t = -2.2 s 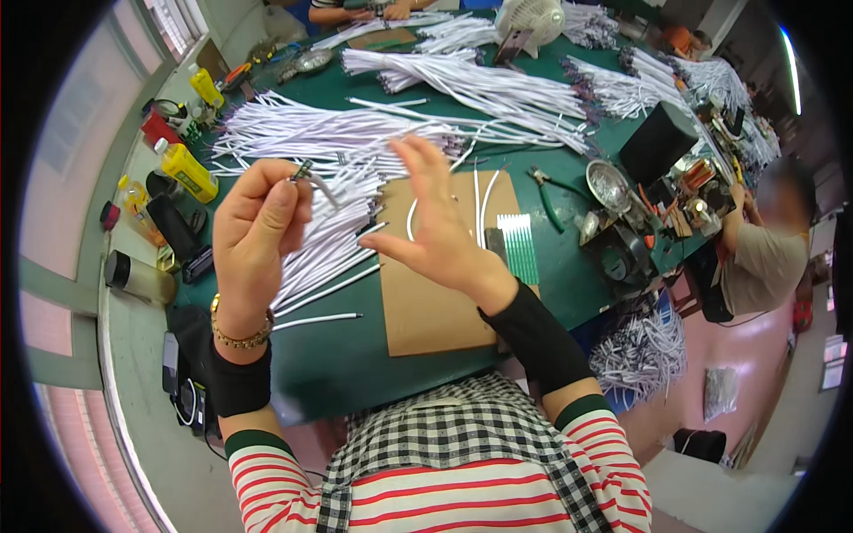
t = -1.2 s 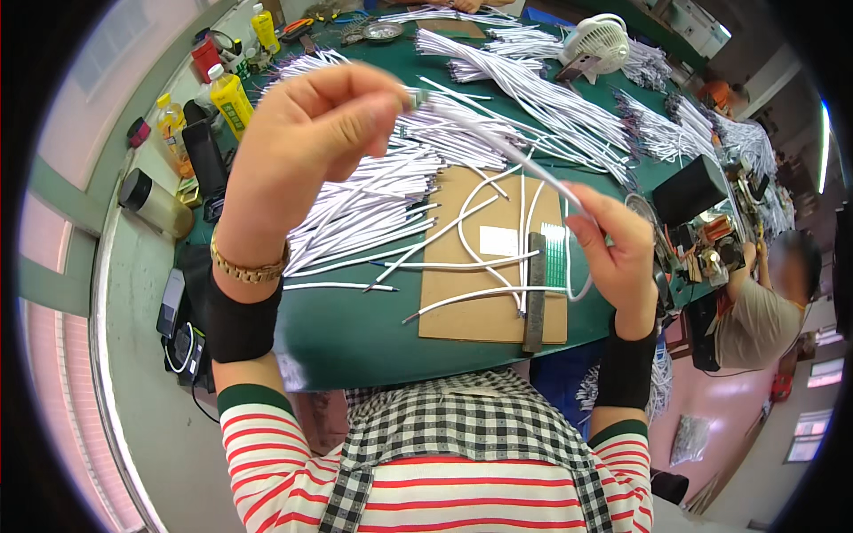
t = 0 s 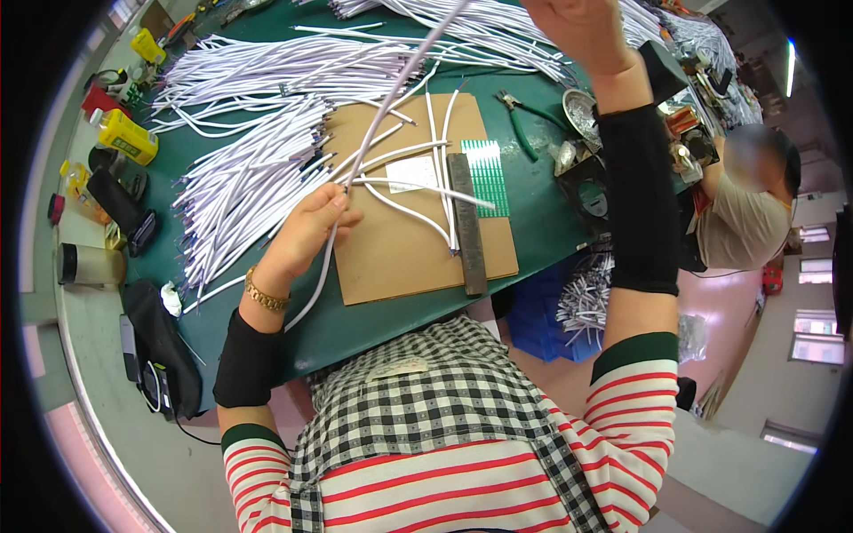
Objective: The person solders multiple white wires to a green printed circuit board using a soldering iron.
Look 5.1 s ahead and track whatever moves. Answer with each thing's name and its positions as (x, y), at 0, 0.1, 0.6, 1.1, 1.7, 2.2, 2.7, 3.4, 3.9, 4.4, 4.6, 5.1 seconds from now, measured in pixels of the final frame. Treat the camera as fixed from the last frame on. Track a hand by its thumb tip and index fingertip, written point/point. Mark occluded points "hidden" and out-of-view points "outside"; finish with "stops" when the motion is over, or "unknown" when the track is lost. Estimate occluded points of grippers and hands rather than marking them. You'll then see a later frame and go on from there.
green soldering gun: (627, 152) (627, 152) (627, 152) (627, 152) (627, 152) (627, 152) (627, 152) (627, 152) (632, 166) (635, 170) (651, 177) (698, 217)
long white cable with small green circuit board: (413, 67) (444, 98) (436, 125) (432, 105) (462, 149) (464, 139) (447, 133) (489, 153) (494, 149) (495, 150) (496, 149) (503, 146)
short white wire: (317, 286) (327, 294) (313, 303) (300, 297) (318, 322) (321, 294) (288, 285) (246, 273) (244, 276) (245, 274) stops
small bunch of white wires: (441, 180) (441, 180) (440, 185) (421, 158) (416, 186) stops
left hand: (342, 191)/(354, 192) (352, 207)/(361, 210) (352, 220)/(356, 229) (317, 206)/(325, 215) (370, 256)/(374, 262) (338, 240)/(351, 239) (336, 233)/(349, 228) (335, 242)/(341, 233) (329, 241)/(332, 229) (334, 247)/(338, 237) (334, 245)/(338, 235) (348, 247)/(353, 237)
right hand: outside (508, 30)/(480, 24) (464, 254)/(448, 244) (377, 211)/(375, 208) (397, 263)/(379, 248) (363, 240)/(358, 226) (363, 239)/(354, 219) (682, 209)/(694, 208) (641, 197)/(642, 207) (628, 195)/(642, 202) (639, 202)/(648, 204) (653, 251)/(665, 230)

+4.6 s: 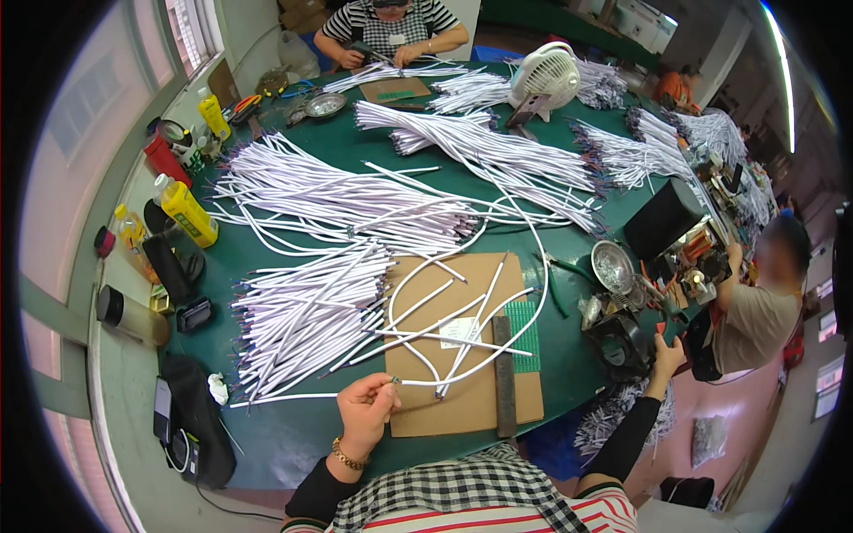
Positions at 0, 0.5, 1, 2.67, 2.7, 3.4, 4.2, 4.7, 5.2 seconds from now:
green soldering gun: (666, 314) (692, 375) (552, 378) (494, 423) (494, 423) (491, 420) (494, 422) stops
long white cable with small green circuit board: (534, 316) (540, 312) (539, 313) (534, 298) stops
short white wire: (304, 396) (310, 397) (309, 396) (317, 395) stops
left hand: (389, 386)/(392, 378) (401, 389)/(405, 381) (402, 385)/(407, 380) (399, 377)/(404, 372) stops
right hand: (656, 334)/(664, 333) (660, 391)/(673, 370) (511, 416)/(522, 374) (497, 444)/(493, 436) (497, 446)/(493, 437) (500, 446)/(499, 439) (506, 450)/(504, 444) (504, 449)/(501, 439) (510, 444)/(507, 428)

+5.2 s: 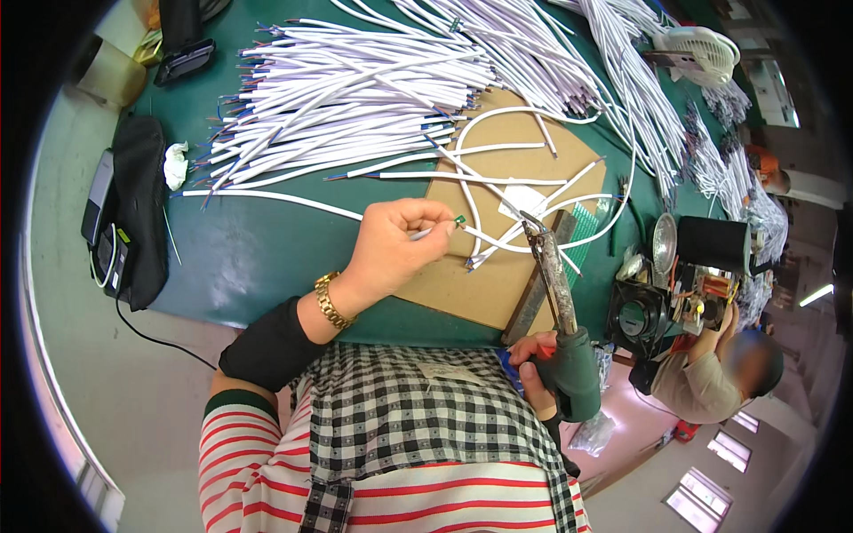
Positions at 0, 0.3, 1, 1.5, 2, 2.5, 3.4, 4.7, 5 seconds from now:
green soldering gun: (573, 360) (567, 350) (624, 314) (627, 313) (610, 373) (606, 336) (594, 288) (583, 318) (580, 322)
long white cable with small green circuit board: (616, 219) (616, 217) (603, 240) (610, 239) (609, 267) (616, 264) stops
short white wire: (316, 204) (315, 204) hidden hidden (578, 209) (566, 224) stops
short white wire: hidden hidden hidden hidden hidden (563, 173) (502, 293) (504, 285) (506, 280)
left hand: (447, 228)/(452, 225) (446, 229)/(451, 221) (474, 263)/(483, 252) (560, 312)/(566, 307) (483, 230)/(488, 237) (544, 174)/(548, 169) (497, 298)/(489, 305) (501, 281)/(499, 303) (507, 271)/(503, 290)
right hand: (521, 363)/(528, 344) (511, 354)/(528, 326) (569, 325)/(585, 285) (597, 330)/(595, 291) (584, 381)/(590, 343) (569, 342)/(579, 309) (521, 291)/(554, 262) (521, 288)/(559, 285) (511, 287)/(549, 283)

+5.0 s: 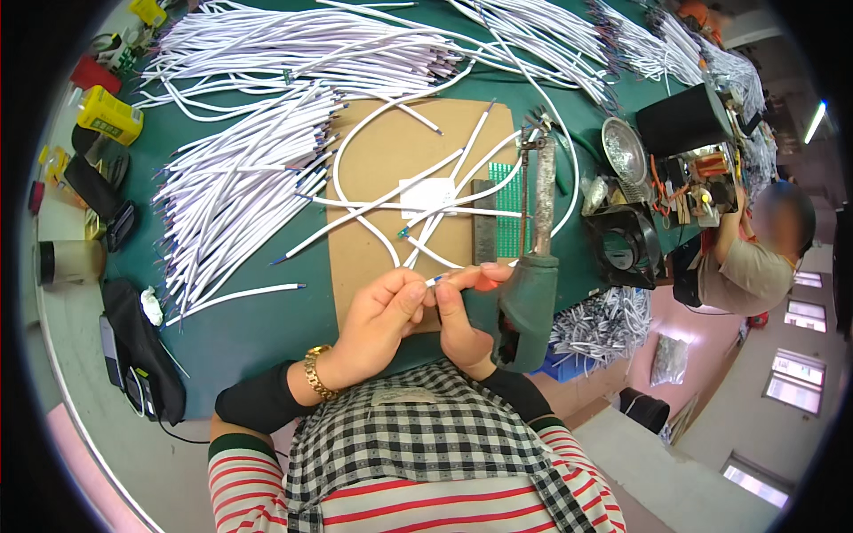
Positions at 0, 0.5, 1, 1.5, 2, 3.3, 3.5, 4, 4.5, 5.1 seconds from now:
green soldering gun: (532, 290) (566, 267) (553, 270) (525, 324) (507, 321) (523, 315) (524, 314) (551, 314) (614, 332) (607, 391)
long white cable with small green circuit board: (573, 203) (573, 203) (573, 203) (573, 203) (573, 203) (573, 203) (573, 203) (573, 195) (564, 213) (540, 222)
short white wire: (478, 194) (478, 194) (478, 194) (478, 194) (478, 194) (478, 194) (478, 194) (483, 187) (516, 148) (539, 327)
short white wire: (424, 285) (291, 278) (296, 275) (299, 275) (298, 274) (300, 274) (301, 273) (300, 284) (322, 291) (351, 298)
left hand: (413, 279)/(426, 296) (385, 248)/(381, 242) (391, 248)/(387, 243) (391, 244)/(387, 240) (391, 241)/(390, 239) (393, 239)/(387, 245) (393, 240)/(388, 244) (386, 235)/(389, 232) (464, 175)/(477, 161) (446, 327)/(459, 317)
right hand: (439, 287)/(474, 267) (514, 296)/(516, 260) (504, 301)/(510, 265) (480, 353)/(486, 317) (471, 351)/(470, 334) (477, 349)/(479, 320) (478, 348)/(482, 315) (497, 340)/(510, 311) (559, 338)/(578, 312) (552, 398)/(574, 361)

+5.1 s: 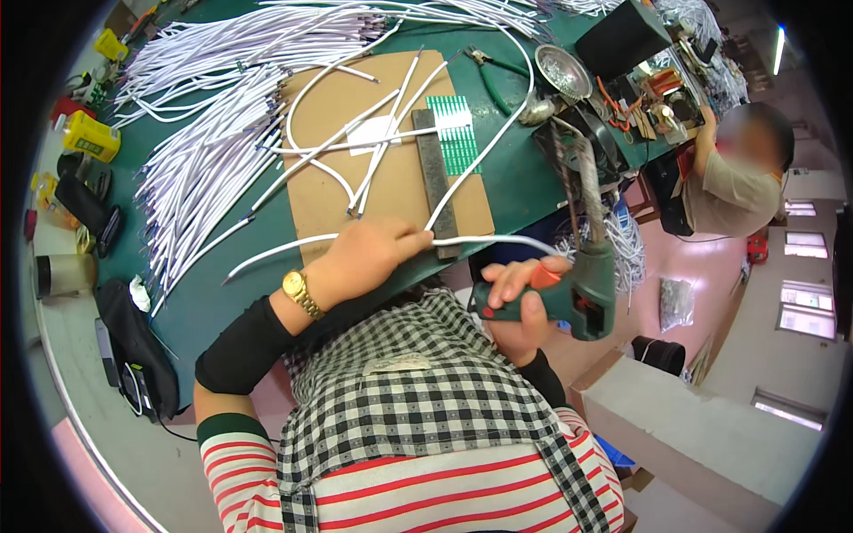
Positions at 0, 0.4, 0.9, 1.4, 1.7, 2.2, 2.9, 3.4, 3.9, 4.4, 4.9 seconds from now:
green soldering gun: (590, 280) (520, 237) (522, 214) (524, 204) (525, 204) (527, 201) (524, 203) (529, 204) (558, 314) (578, 357) (573, 357)
short white wire: (507, 239) (458, 241) (443, 246) (498, 199) (496, 199) (498, 198) (494, 199) (496, 198) stops
short white wire: (313, 240) (313, 248) (287, 275) (325, 291) (349, 301) (390, 316) (410, 287) hidden hidden hidden hidden
left hand: (411, 254)/(423, 243) (413, 245)/(411, 241) (416, 254)/(412, 256) (426, 264)/(425, 266) (426, 259)/(427, 268) (427, 264)/(432, 274) (425, 263)/(431, 276) (431, 266)/(431, 278) (437, 269)/(437, 282) (444, 270)/(443, 285) (448, 279)/(448, 288)
right hand: (530, 296)/(545, 255) (466, 269)/(471, 232) (474, 251)/(476, 214) (486, 242)/(482, 204) (494, 239)/(486, 203) (501, 236)/(490, 202) (497, 242)/(486, 209) (504, 247)/(490, 211) (514, 336)/(514, 320) (536, 377)/(533, 362) (532, 380)/(531, 363)

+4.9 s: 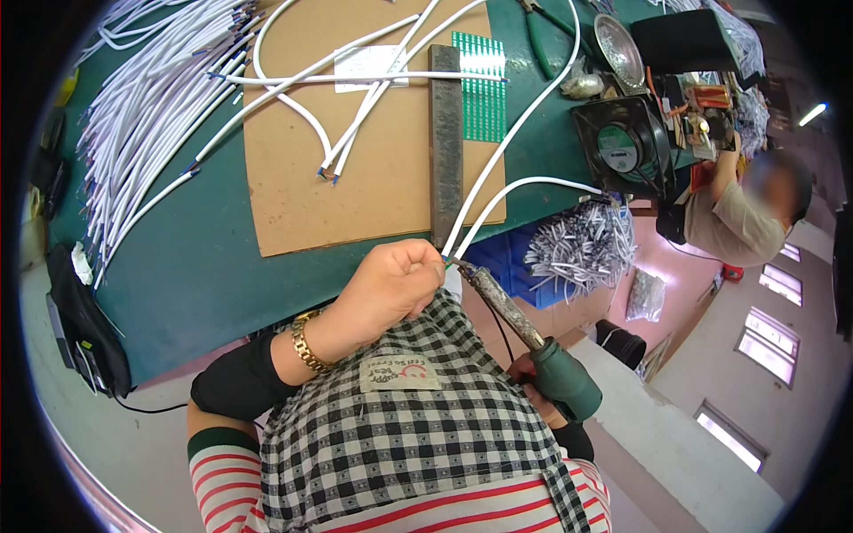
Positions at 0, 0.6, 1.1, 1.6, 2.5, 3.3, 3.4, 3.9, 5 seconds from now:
green soldering gun: (560, 373) (555, 374) (561, 379) (555, 379) (629, 348) (648, 323) (656, 317) (646, 328) (637, 115)
long white cable with small green circuit board: (520, 120) (520, 125) (521, 124) (520, 125) (583, 89) (199, 28) outside hidden outside
short white wire: (524, 181) (523, 183) (524, 183) (523, 183) (537, 195) outside hidden hidden (350, 76)
left hand: (440, 271)/(439, 283) (443, 274)/(442, 285) (444, 275)/(444, 283) (446, 275)/(444, 284) (460, 250)/(429, 205) unknown
right hand: (511, 388)/(514, 370) (511, 389)/(512, 373) (514, 392)/(515, 380) (514, 386)/(513, 374) (584, 346)/(610, 308) (620, 318)/(633, 294) (630, 315)/(642, 292) (627, 316)/(638, 303) (646, 137)/(636, 138)

